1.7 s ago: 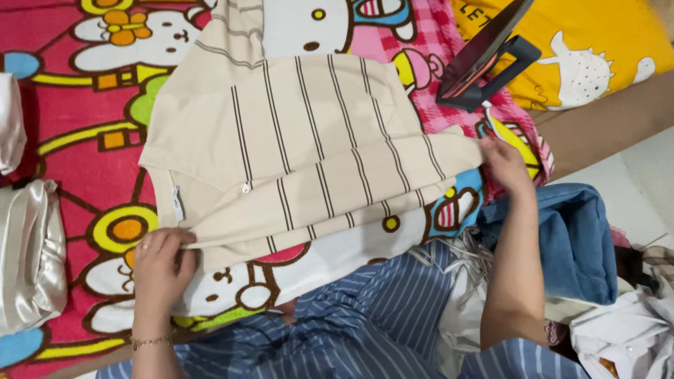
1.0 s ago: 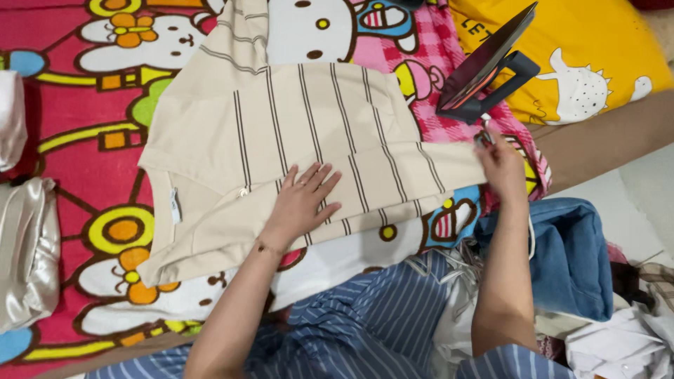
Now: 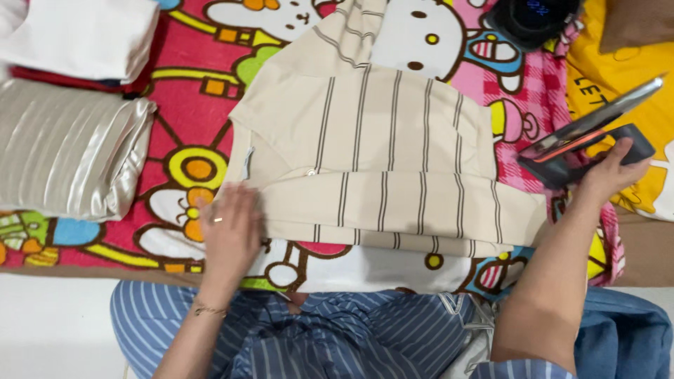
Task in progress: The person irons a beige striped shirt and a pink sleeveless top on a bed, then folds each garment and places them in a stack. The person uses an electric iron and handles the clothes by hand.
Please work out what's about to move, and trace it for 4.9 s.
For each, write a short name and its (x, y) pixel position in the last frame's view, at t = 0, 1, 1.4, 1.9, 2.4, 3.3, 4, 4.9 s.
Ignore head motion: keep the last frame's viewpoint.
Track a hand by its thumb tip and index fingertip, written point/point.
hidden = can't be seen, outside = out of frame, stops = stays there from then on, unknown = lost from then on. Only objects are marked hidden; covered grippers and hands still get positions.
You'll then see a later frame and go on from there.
dark electric iron: (584, 142) (448, 205) (392, 213) (469, 216) (357, 215) (653, 188) (619, 150) (586, 128)
left hand: (257, 213)/(252, 188) (263, 215)/(264, 205) (264, 213)/(265, 204) (268, 210)/(270, 201) (310, 198)/(295, 167) (379, 200)/(377, 165) (384, 195)/(379, 165) (289, 78)/(277, 56)
right hand: (628, 139)/(646, 135) (444, 193)/(480, 182) (388, 205)/(408, 182) (462, 198)/(493, 187) (344, 208)/(363, 189) (659, 187)/outside (611, 158)/(621, 151) (648, 164)/outside

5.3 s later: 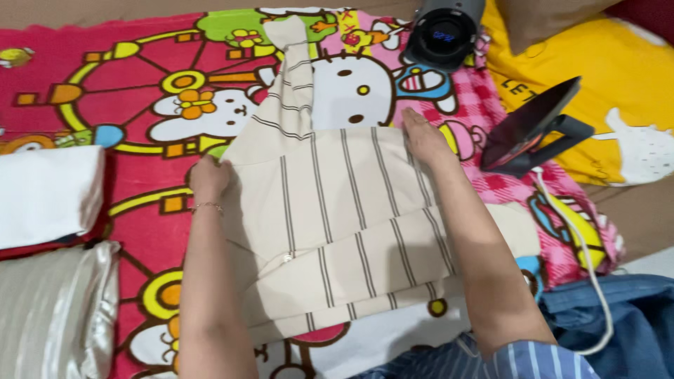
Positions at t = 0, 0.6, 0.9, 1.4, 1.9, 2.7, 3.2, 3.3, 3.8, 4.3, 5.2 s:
beige striped shirt: (337, 223) (336, 237) (335, 245) (335, 241) (334, 254) (340, 263) (335, 263) (340, 266) stops
dark electric iron: (535, 132) (535, 132) (535, 132) (535, 132) (535, 132) (535, 132) (535, 132) (535, 132) (485, 159) (235, 285) (389, 263)
left hand: (227, 162)/(218, 164) (195, 238)/(200, 236) (199, 271)/(200, 269) (214, 271)/(209, 257) (231, 275)/(231, 261) (214, 307)/(222, 296) (199, 293)/(194, 285) (202, 274)/(186, 278) (197, 278)/(181, 280) (187, 283)/(179, 285) (196, 287)/(190, 268)
right hand: (407, 129)/(403, 109) (462, 229)/(460, 221) (471, 251)/(471, 242) (424, 254)/(423, 236) (285, 222)/(263, 213) outside (523, 178)/(531, 169) (547, 146)/(579, 131) (490, 146)/(510, 131) (224, 267)/(229, 228) (381, 228)/(411, 213)

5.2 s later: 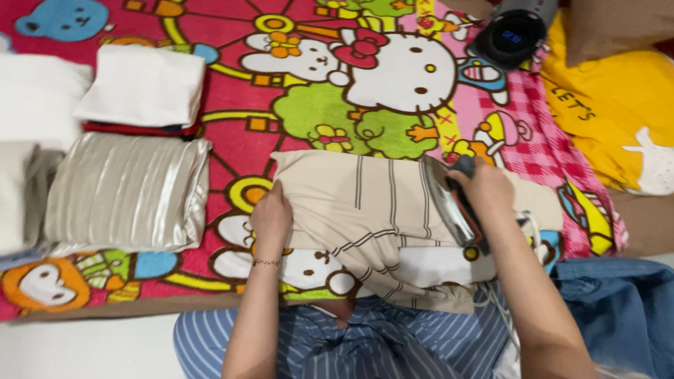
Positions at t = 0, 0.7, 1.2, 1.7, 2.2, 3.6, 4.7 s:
dark electric iron: (457, 198) (522, 201) (535, 209) (527, 212) (524, 211) (480, 198) outside
left hand: (282, 194)/(278, 179) (318, 184)/(302, 165) (318, 181)/(302, 163) (318, 180)/(302, 161) (324, 183)/(306, 164) (298, 188)/(296, 166) (289, 184)/(290, 169)
right hand: (448, 175)/(475, 168) (493, 176)/(515, 172) (510, 190)/(538, 189) (503, 190)/(530, 194) (504, 190)/(530, 192) (461, 179)/(480, 172) outside

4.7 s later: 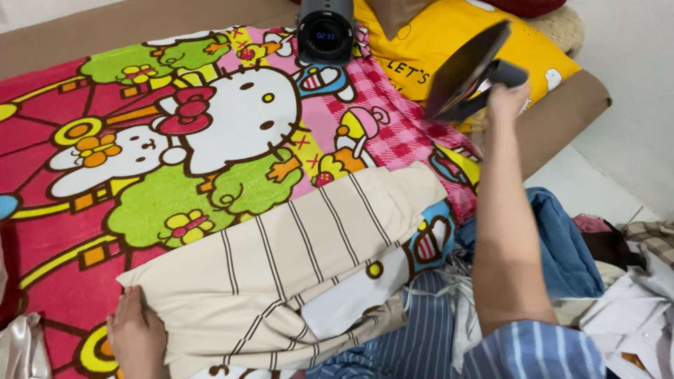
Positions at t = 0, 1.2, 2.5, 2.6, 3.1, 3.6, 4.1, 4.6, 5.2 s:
beige striped shirt: (279, 258) (279, 258) (289, 256) (290, 260) (304, 265) (299, 261) (296, 258) stops
dark electric iron: (472, 79) (406, 109) (382, 110) stops
left hand: (143, 308)/(137, 290) (151, 317)/(145, 295) (154, 346)/(161, 324) (154, 346)/(159, 327) (161, 296)/(159, 294) (148, 297)/(152, 297) (181, 268)/(170, 266) (294, 303)/(296, 292) (272, 287)/(230, 254)
right hand: (493, 78)/(502, 68) (414, 110)/(415, 106) (350, 351)/(341, 327) (357, 340)/(347, 328) (423, 213)/(423, 204) (440, 195)/(439, 189) (400, 177)/(418, 163) (361, 201)/(378, 174) (363, 205)/(380, 179)

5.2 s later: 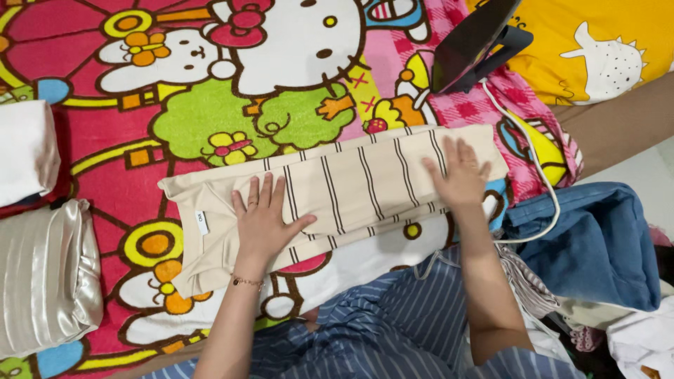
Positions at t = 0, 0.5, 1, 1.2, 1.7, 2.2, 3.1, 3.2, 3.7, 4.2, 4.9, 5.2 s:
dark electric iron: (479, 48) (487, 41) (479, 91) (384, 187) (268, 229) (324, 227) (440, 177) (441, 176) (449, 170) (435, 188) (406, 172) (341, 198)
left hand: (314, 218)/(278, 177) (321, 228)/(280, 182) (200, 204)/(190, 186) (191, 200)/(185, 191) (179, 201)/(172, 196) (180, 200)/(176, 197) (203, 195)/(196, 192) (218, 190)/(204, 178) (338, 204)/(314, 173) (348, 217)/(313, 173) (343, 214)/(310, 174) (225, 204)/(210, 183)
right hand: (423, 158)/(446, 135) (499, 51)/(539, 19) (513, 64)/(525, 49) (409, 143)/(412, 125) (286, 185)/(281, 174) (352, 191)/(352, 172) (462, 140)/(468, 135) (460, 139)/(464, 135) (463, 134)/(466, 132) (422, 154)/(447, 143) (396, 134)/(419, 126) (327, 169)/(345, 149)

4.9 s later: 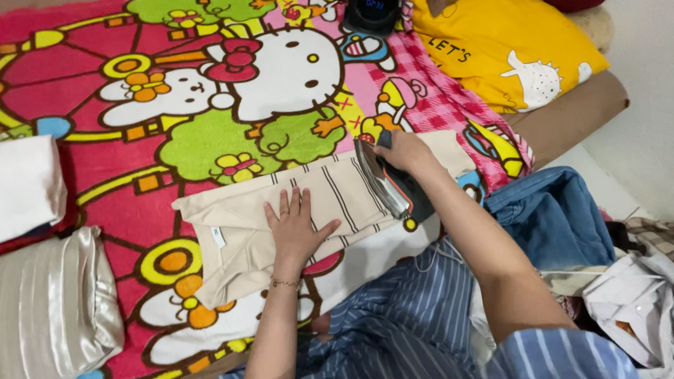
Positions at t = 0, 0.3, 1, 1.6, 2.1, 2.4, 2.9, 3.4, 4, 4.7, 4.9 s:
dark electric iron: (390, 179) (343, 201) (340, 201) (369, 214) (369, 192) (409, 173) (431, 168) (374, 187) (397, 182) (533, 76) (494, 101)
left hand: (337, 225)/(302, 193) (223, 227)/(206, 210) (219, 222)/(201, 210) (226, 215)/(213, 202) (322, 200)/(304, 183) (321, 200)/(303, 183) (321, 199)/(304, 182) (251, 206)/(241, 194) (243, 215)/(232, 202) (234, 218)/(223, 208) (218, 215)/(165, 221)
right hand: (374, 151)/(392, 144) (319, 184)/(332, 167) (316, 181)/(334, 164) (351, 186)/(369, 175) (355, 169)/(375, 159) (399, 150)/(420, 144) (424, 141)/(448, 134) (363, 171)/(366, 157) (388, 160)/(402, 151) (555, 72)/(572, 63) (512, 102)/(522, 93)

